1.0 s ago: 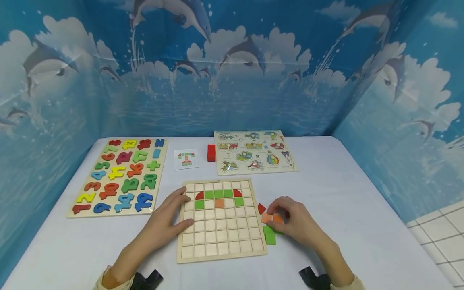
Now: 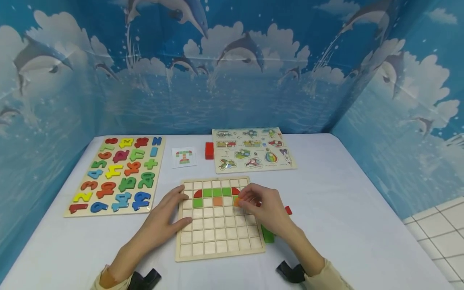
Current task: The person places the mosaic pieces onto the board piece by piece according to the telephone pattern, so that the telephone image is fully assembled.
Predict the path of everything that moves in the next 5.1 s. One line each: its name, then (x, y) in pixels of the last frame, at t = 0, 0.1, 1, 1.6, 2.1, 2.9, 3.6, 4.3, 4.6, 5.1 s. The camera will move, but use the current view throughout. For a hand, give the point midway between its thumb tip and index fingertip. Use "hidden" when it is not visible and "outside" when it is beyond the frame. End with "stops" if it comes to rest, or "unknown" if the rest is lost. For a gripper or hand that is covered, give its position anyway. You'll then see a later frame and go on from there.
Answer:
orange square tile: (236, 201) (227, 203) (218, 211) stops
orange square tile: (276, 220) (276, 220) (276, 220) (276, 220) (276, 220) (276, 220) (273, 221) (239, 210) (219, 216) (218, 224)
right hand: (246, 202) (237, 202) (226, 209) (231, 211) (270, 207) (283, 220) (281, 218) (246, 207) (226, 214) (223, 222)

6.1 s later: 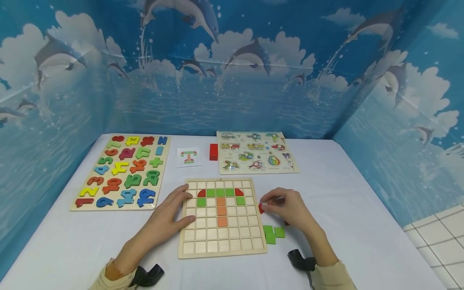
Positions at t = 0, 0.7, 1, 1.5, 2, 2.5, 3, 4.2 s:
red quarter-circle tile: (262, 208) (267, 204) (262, 204) (241, 216) (239, 219) (237, 221) (233, 222) (232, 222)
right hand: (268, 204) (268, 207) (261, 205) (246, 211) (240, 222) (240, 223) (238, 224) (289, 205)

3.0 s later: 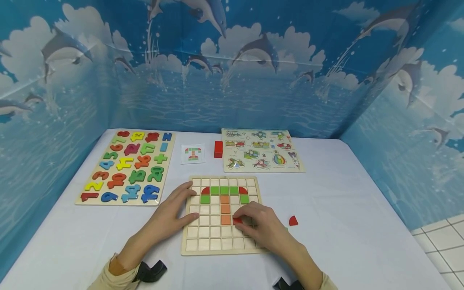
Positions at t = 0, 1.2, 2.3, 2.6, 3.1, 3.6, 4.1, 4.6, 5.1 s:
red quarter-circle tile: (293, 221) (293, 221) (293, 220) (286, 215) (238, 218) (215, 220) stops
right hand: (242, 223) (295, 206) (296, 221) (288, 216) (245, 217) (220, 219) (225, 213) (234, 211) (237, 207)

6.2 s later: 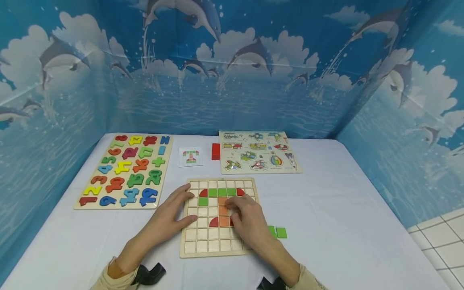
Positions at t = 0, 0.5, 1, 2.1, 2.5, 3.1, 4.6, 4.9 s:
green square tile: hidden hidden hidden (272, 234) (275, 228) (246, 227) (235, 232) (235, 232)
right hand: (238, 208) (239, 214) (243, 211) (277, 234) (278, 230) (253, 226) (245, 224) (245, 225)

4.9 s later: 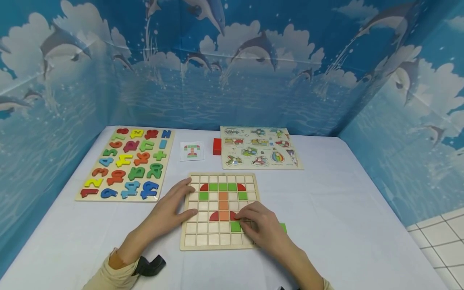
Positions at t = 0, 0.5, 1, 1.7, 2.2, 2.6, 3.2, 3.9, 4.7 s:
green square tile: (269, 225) (269, 225) (269, 225) (269, 223) (238, 215) (226, 225) stops
right hand: (245, 221) (268, 213) (277, 225) (279, 222) (249, 215) (235, 223) (235, 223) (236, 223) (243, 225)

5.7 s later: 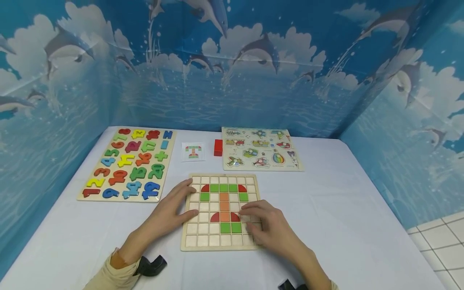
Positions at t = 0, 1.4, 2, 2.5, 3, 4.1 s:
green square tile: hidden (272, 225) (218, 219) (213, 228) stops
right hand: (251, 220) (279, 224) (224, 217) (219, 224) (216, 232) (250, 196)

